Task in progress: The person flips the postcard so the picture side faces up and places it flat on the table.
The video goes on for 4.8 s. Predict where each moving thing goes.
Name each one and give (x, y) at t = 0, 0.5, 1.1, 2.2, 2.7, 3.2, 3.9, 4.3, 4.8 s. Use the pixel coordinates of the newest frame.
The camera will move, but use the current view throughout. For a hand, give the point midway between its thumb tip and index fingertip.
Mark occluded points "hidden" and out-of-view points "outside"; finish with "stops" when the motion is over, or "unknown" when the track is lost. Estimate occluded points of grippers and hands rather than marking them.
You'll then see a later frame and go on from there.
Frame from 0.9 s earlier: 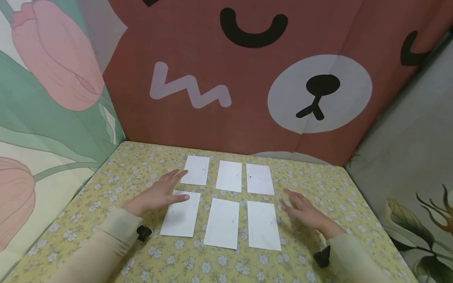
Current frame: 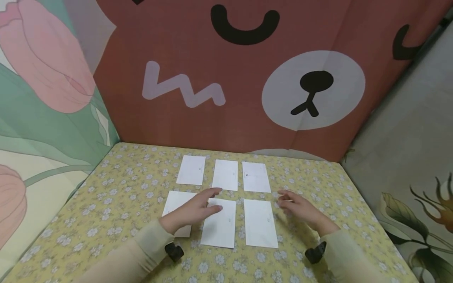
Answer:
red postcard with white back: (260, 223) (260, 223) (260, 223) (260, 223) (260, 222) (262, 222) (264, 222) (261, 218) (257, 200)
left hand: (224, 197) (243, 208) (255, 218) (258, 220) (253, 216) (250, 214) (254, 217) (254, 214) (247, 201)
right hand: (280, 197) (281, 198) (277, 198) (272, 195) (273, 194) (272, 196) (272, 193) (268, 189) (273, 190)

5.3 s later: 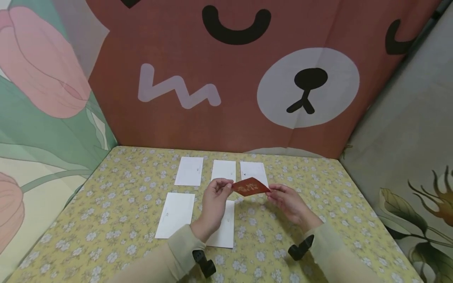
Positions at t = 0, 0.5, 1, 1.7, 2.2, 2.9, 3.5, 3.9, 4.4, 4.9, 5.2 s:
red postcard with white back: (250, 187) (247, 184) (254, 196) (262, 209) (263, 217) stops
left hand: (233, 184) (226, 177) (239, 182) (251, 194) (254, 202) (248, 196) (222, 189) (213, 197) (211, 208) (206, 217) (207, 218)
right hand: (271, 189) (273, 192) (277, 207) (281, 225) (281, 228) (280, 229) (265, 215) (253, 210) (246, 207) (241, 201) (238, 197)

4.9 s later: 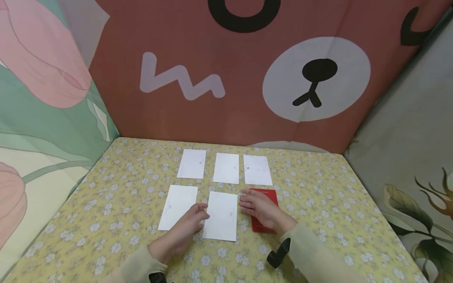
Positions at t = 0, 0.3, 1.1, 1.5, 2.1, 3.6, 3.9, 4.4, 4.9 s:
blue postcard with lines of small text: (221, 215) (221, 215) (222, 217) (222, 218) (224, 215) (219, 190) (217, 190) (217, 193) (219, 201)
left hand: (209, 211) (210, 212) (212, 213) (212, 213) (218, 221) (206, 185) (203, 176) (200, 175) (204, 181)
right hand: (244, 195) (241, 192) (238, 197) (236, 197) (239, 197) (238, 203) (238, 206) (238, 210) (240, 216)

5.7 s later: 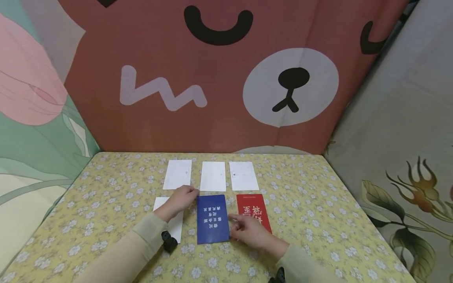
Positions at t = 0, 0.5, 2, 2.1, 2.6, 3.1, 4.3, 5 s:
left hand: (199, 196) (201, 197) (160, 200) (160, 201) (158, 208) (149, 213) (147, 226) (144, 228)
right hand: (230, 226) (230, 226) (216, 212) (214, 211) (203, 202) (189, 198) (180, 193) (177, 195)

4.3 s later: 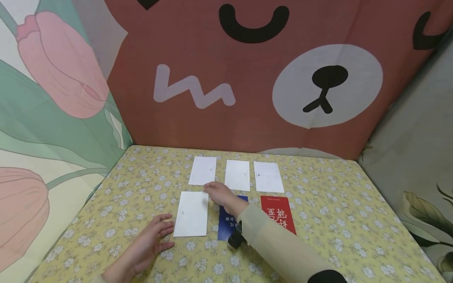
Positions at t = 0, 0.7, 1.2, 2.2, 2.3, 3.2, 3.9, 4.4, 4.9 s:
blue postcard with two large characters: (192, 214) (192, 214) (193, 214) (192, 214) (191, 213) (191, 207) (183, 202) (179, 191) (174, 193)
left hand: (173, 219) (170, 220) (169, 220) (176, 223) (176, 223) (173, 225) (162, 212) (155, 192) (148, 182)
right hand: (204, 189) (202, 191) (202, 191) (209, 189) (208, 189) (210, 186) (206, 188) (203, 192) (199, 201)

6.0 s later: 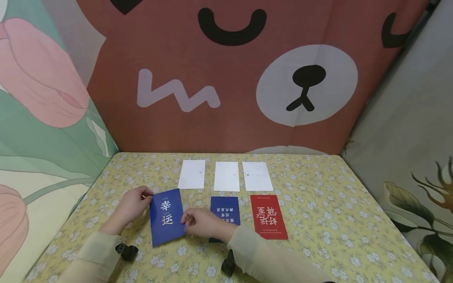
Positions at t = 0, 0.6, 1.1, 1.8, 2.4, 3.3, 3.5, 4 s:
left hand: (153, 196) (168, 198) (169, 199) (169, 198) (169, 180) (192, 171) (200, 172) (225, 169)
right hand: (184, 229) (184, 234) (183, 234) (184, 232) (200, 210) (247, 188) (258, 184) (274, 184)

